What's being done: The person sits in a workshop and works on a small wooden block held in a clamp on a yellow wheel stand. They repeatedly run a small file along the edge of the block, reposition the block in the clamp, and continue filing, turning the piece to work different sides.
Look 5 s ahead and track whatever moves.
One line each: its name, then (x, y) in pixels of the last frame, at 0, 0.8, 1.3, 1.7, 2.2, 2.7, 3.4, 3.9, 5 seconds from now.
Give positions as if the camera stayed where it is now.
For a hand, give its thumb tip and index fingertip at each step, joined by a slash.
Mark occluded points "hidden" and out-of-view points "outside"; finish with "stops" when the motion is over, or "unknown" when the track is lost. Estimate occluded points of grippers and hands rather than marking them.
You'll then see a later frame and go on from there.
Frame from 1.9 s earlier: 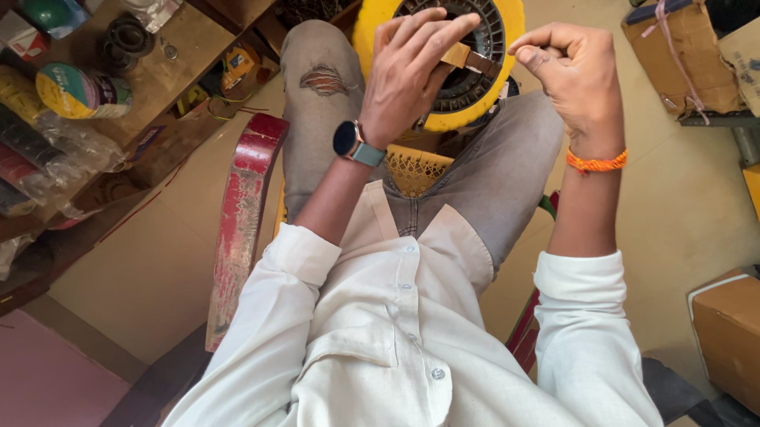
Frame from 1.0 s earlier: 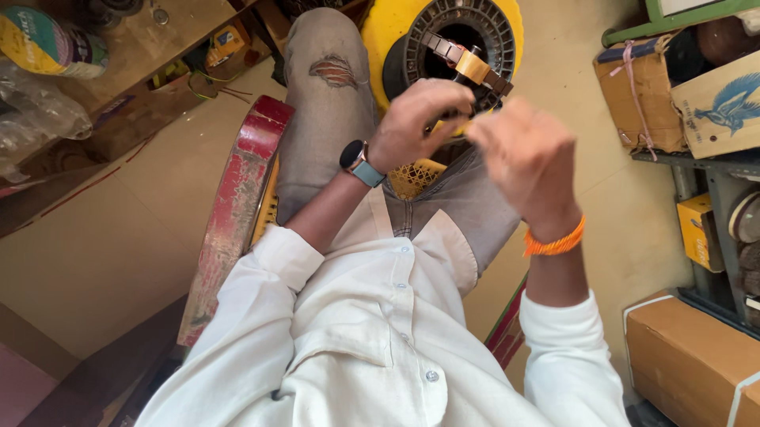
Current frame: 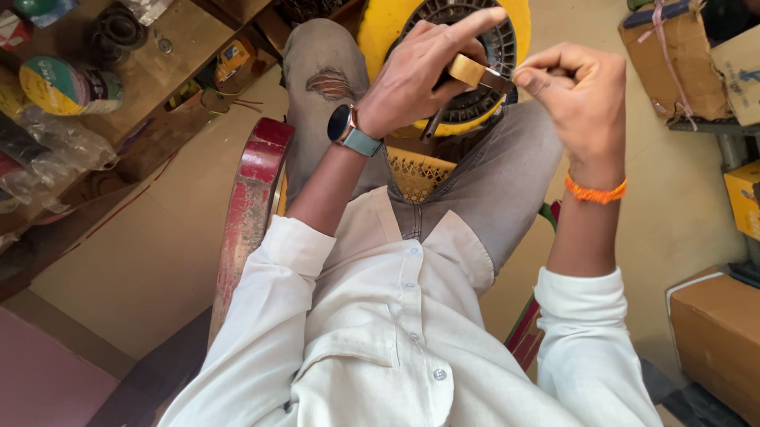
metal stator with shaft and tan block: (468, 71) (473, 66) (472, 59) (462, 67) (453, 65) (453, 58) (469, 62) (464, 76) (465, 66)
left hand: (471, 82)/(493, 10) (453, 150)/(476, 128) (455, 73)/(425, 26) (450, 80)/(428, 41) (446, 81)/(433, 49) (438, 61)/(430, 32) (457, 73)/(478, 48) (455, 90)/(472, 57) (450, 105)/(450, 95)
right hand: (519, 73)/(524, 73) (475, 155)/(480, 158) (489, 32)/(492, 36) (484, 49)/(492, 53) (477, 49)/(478, 52) (502, 52)/(505, 54) (491, 100)/(485, 92) (529, 36)/(521, 42) (487, 88)/(492, 92)

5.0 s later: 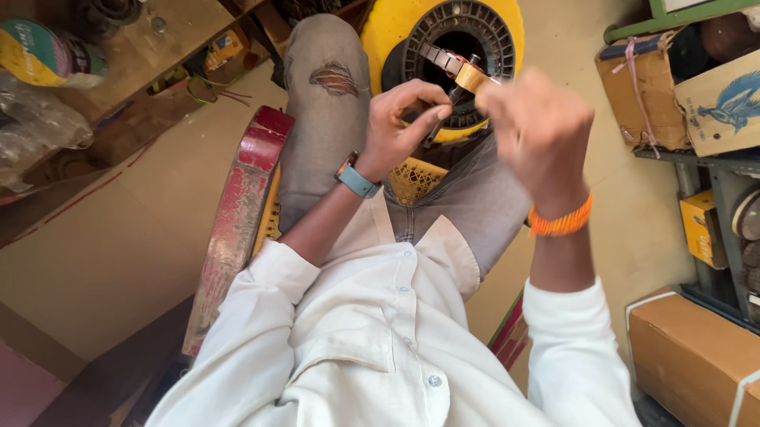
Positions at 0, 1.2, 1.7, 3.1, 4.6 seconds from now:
left hand: (448, 113)/(448, 104) (452, 93)/(470, 29) (443, 113)/(466, 99) (469, 97)/(481, 77) (442, 142)/(460, 135)
right hand: (487, 98)/(491, 103) (509, 110)/(503, 106) (454, 138)/(453, 133) (491, 98)/(493, 100) (447, 149)/(450, 147)

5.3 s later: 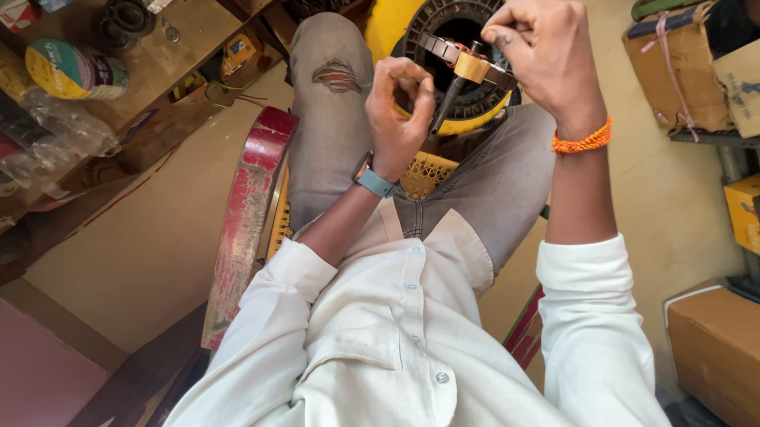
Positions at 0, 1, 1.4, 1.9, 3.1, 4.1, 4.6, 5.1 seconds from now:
metal stator with shaft and tan block: (470, 66) (470, 66) (485, 79) (493, 72) (475, 70) (476, 66) (480, 65) (474, 59)
left hand: (433, 79)/(417, 70) (439, 79)/(440, 81) (470, 75)/(460, 85) (473, 69)/(462, 88) (469, 78)/(503, 13) (464, 124)/(455, 75) (459, 71)/(433, 58) (468, 78)/(453, 43)

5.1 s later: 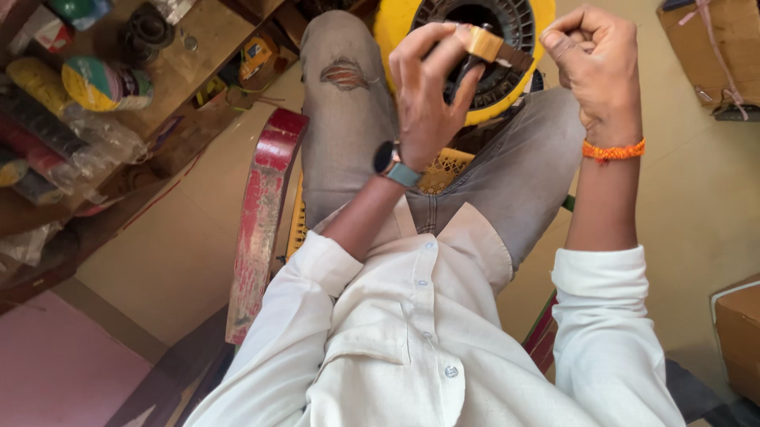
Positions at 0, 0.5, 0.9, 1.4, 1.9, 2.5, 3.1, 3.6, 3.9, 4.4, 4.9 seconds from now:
metal stator with shaft and tan block: (483, 45) (479, 57) (482, 54) (486, 52) (493, 38) (490, 54) (487, 54) (474, 41) (491, 41) (497, 61) (481, 57)
left hand: (478, 65)/(459, 30) (487, 77)/(499, 42) (487, 69)/(498, 37) (471, 124)/(479, 112) (476, 53)/(476, 52) (479, 70)/(503, 19) (474, 68)/(496, 32) (472, 75)/(457, 38) (478, 55)/(452, 22) (489, 71)/(504, 26) (479, 71)/(506, 10)
right hand: (544, 37)/(547, 35) (532, 77)/(529, 76) (495, 93)/(488, 89) (487, 135)/(490, 131) (521, 7)/(517, 8) (554, 49)/(553, 48) (483, 101)/(474, 93) (491, 49)/(498, 53) (517, 3)/(515, 5) (543, 45)/(547, 53) (491, 83)/(495, 84)

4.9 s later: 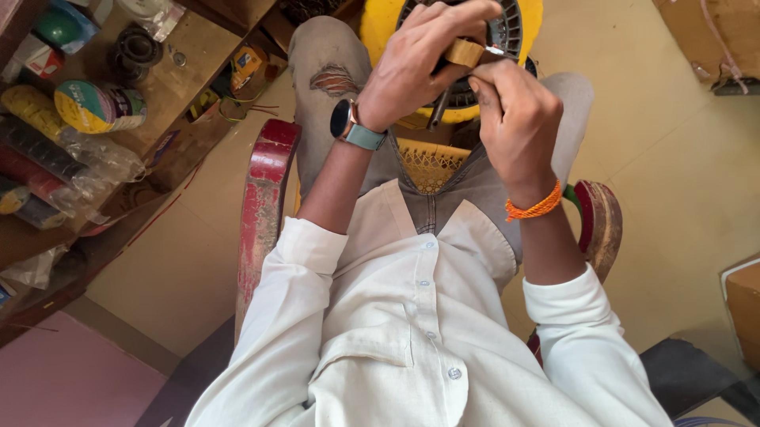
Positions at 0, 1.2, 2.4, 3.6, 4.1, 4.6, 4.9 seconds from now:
metal stator with shaft and tan block: (465, 53) (465, 47) (465, 47) (465, 47) (465, 47) (465, 47) (494, 33)
left hand: (466, 67)/(488, 5) (456, 53)/(454, 49) (455, 55)/(467, 52) (472, 59)/(470, 41) (492, 84)/(490, 66) (477, 50)/(479, 43) (484, 44)/(481, 46)
right hand: (478, 79)/(482, 79) outside (544, 4)/(534, 5) (483, 54)/(491, 56) (513, 109)/(524, 107) outside outside

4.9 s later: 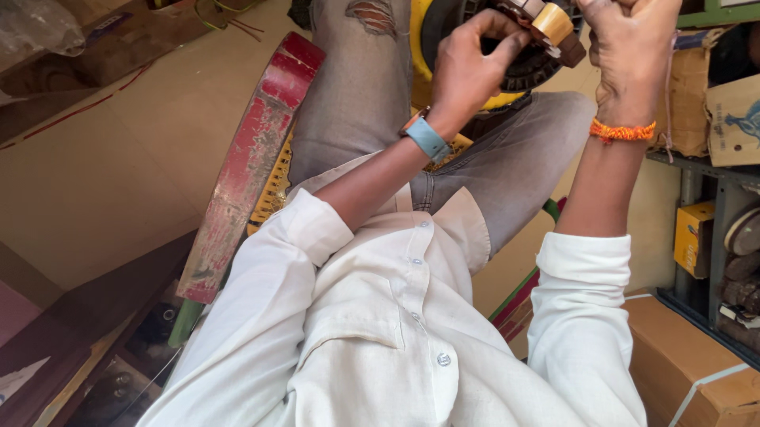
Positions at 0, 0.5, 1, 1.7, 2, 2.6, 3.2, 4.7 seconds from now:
metal stator with shaft and tan block: (552, 24) (544, 41) (509, 33) (537, 28) (537, 28) (539, 27) (533, 21) (530, 32)
left hand: (520, 36)/(514, 37) (514, 62)/outside (501, 49)/outside (494, 33)/outside (477, 121)/(498, 100) (505, 54)/outside (497, 33)/outside (508, 50)/outside
right hand: outside/(601, 5) (596, 46)/(593, 48) (497, 73)/(503, 69) (479, 99)/(481, 96) (498, 116)/(504, 123) outside/(567, 7) (575, 27)/(577, 33) (591, 43)/(575, 54)

